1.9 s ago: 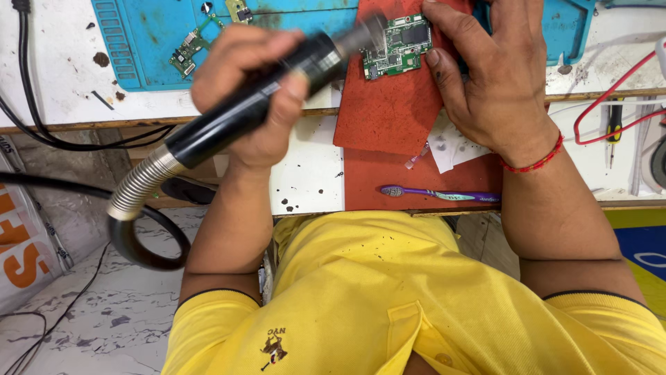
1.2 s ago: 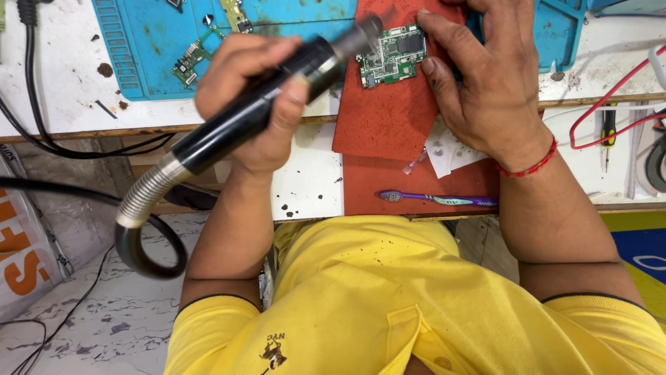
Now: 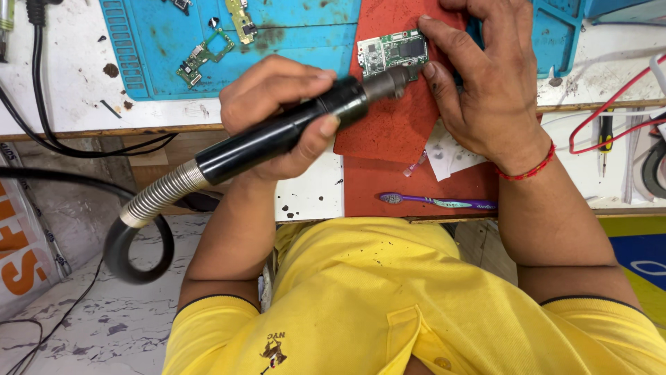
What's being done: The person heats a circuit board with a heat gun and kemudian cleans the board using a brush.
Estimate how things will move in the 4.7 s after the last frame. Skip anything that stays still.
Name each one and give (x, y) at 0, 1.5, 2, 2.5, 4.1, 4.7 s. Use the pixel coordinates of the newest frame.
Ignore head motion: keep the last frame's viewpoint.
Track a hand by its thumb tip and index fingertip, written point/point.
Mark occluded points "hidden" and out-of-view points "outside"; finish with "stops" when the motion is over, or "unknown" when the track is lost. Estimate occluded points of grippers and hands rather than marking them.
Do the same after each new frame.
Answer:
black heat gun with hose: (283, 129) hidden outside outside outside outside
green circuit board with large black chip: (393, 54) (383, 54) (393, 30) (394, 32) (391, 35) (395, 30)
right hand: (440, 70)/(430, 31) (415, 67)/(421, 30) (423, 47)/(430, 5) (423, 48)/(429, 6) (428, 52)/(431, 6) (434, 46)/(438, 4)

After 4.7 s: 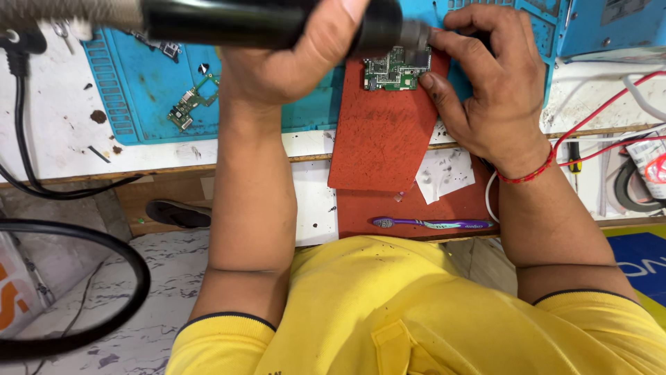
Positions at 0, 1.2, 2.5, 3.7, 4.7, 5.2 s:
black heat gun with hose: (268, 21) (248, 31) (257, 55) (248, 54) (243, 34) (246, 53)
left hand: (346, 4)/(343, 3) outside (346, 33)/(331, 8) (346, 15)/outside (331, 9)/outside (326, 13)/outside

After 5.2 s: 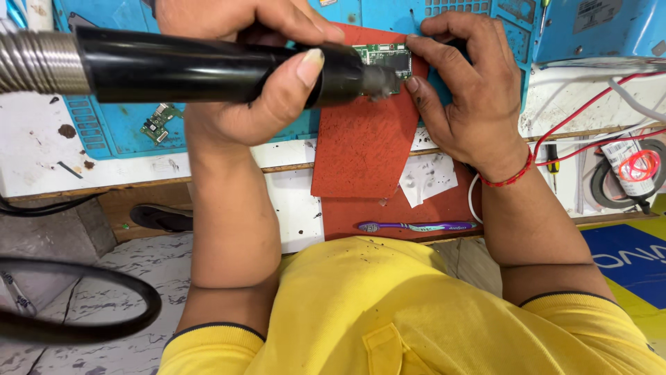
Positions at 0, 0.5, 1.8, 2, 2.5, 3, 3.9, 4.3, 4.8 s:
black heat gun with hose: (221, 71) (224, 78) (218, 59) (231, 59) (222, 66) (245, 72) (227, 66) (218, 64) (206, 59)
left hand: (304, 30)/(306, 14) (316, 53)/(311, 38) (298, 34)/(303, 41) (312, 41)/(312, 46) (292, 30)/(300, 49) (328, 50)/(320, 56) unknown

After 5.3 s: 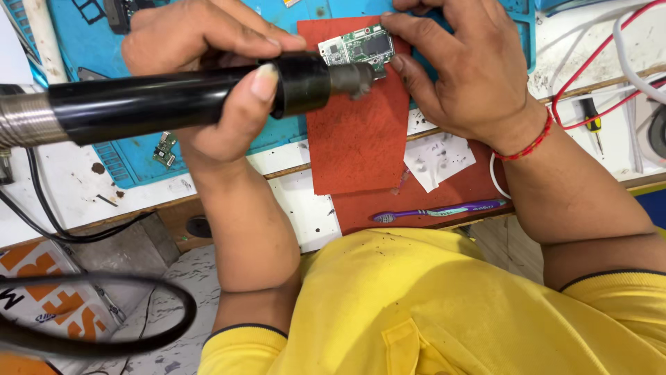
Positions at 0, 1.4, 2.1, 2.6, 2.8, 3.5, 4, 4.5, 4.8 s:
black heat gun with hose: (193, 98) (212, 91) (195, 73) (198, 77) (190, 71) (167, 55) (219, 184) (234, 182) (230, 188)
green circuit board with large black chip: (357, 54) (361, 55) (362, 55) (364, 56) (363, 56) (359, 67) (356, 79) (350, 84) (353, 84)
left hand: (261, 51)/(254, 30) (283, 69)/(268, 46) (270, 56)/(267, 51) (260, 52)/(261, 47) (255, 45)/(257, 35) (214, 29)/(210, 22) (240, 159)/(234, 133) (258, 152)/(245, 122) (254, 162)/(244, 131)
right hand: (415, 59)/(403, 27) (417, 67)/(403, 37) (406, 57)/(396, 21) (405, 57)/(399, 20) (404, 57)/(400, 23) (405, 73)/(398, 43) (402, 83)/(396, 57) (404, 90)/(394, 65) (405, 85)/(396, 60)

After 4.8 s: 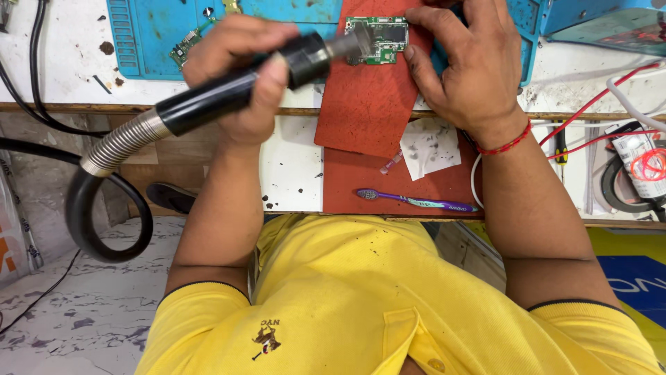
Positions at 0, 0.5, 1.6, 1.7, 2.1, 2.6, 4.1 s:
black heat gun with hose: (245, 86) (242, 77) (257, 88) (240, 67) (251, 79) (241, 65) (246, 66)
green circuit board with large black chip: (376, 40) (378, 36) (378, 33) (380, 32) (379, 32) (381, 33) (385, 29)
left hand: (277, 60)/(274, 36) (283, 56)/(279, 37) (296, 56)/(288, 27) (293, 52)/(286, 24) (289, 54)/(282, 26) (293, 53)/(286, 27) (296, 57)/(289, 31)
right hand: (421, 53)/(419, 23) (426, 48)/(420, 18) (426, 48)/(423, 18) (426, 48)/(424, 18) (426, 48)/(420, 16) (427, 48)/(423, 18) (428, 46)/(422, 6)

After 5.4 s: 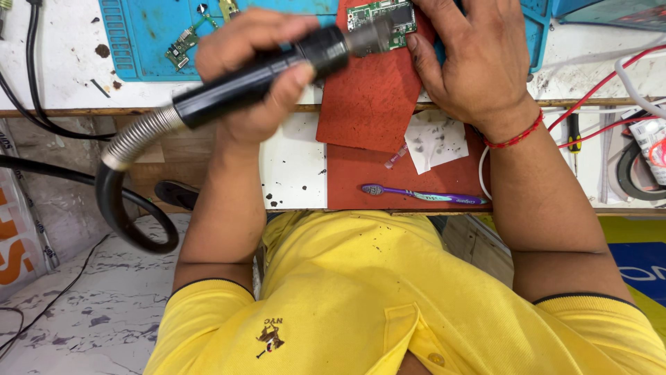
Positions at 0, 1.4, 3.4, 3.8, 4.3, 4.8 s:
black heat gun with hose: (262, 79) outside hidden hidden hidden hidden
green circuit board with large black chip: (382, 27) (356, 25) hidden outside outside outside
purple toothbrush: (424, 195) (424, 195) (424, 169) (437, 46) (406, 37) hidden
left hand: (306, 63)/(294, 22) outside unknown
right hand: (426, 44)/(421, 3) (363, 119)/(377, 73) (423, 178)/(426, 165) (455, 88)/(442, 45) (435, 78)/(400, 22) (447, 55)/(398, 13)

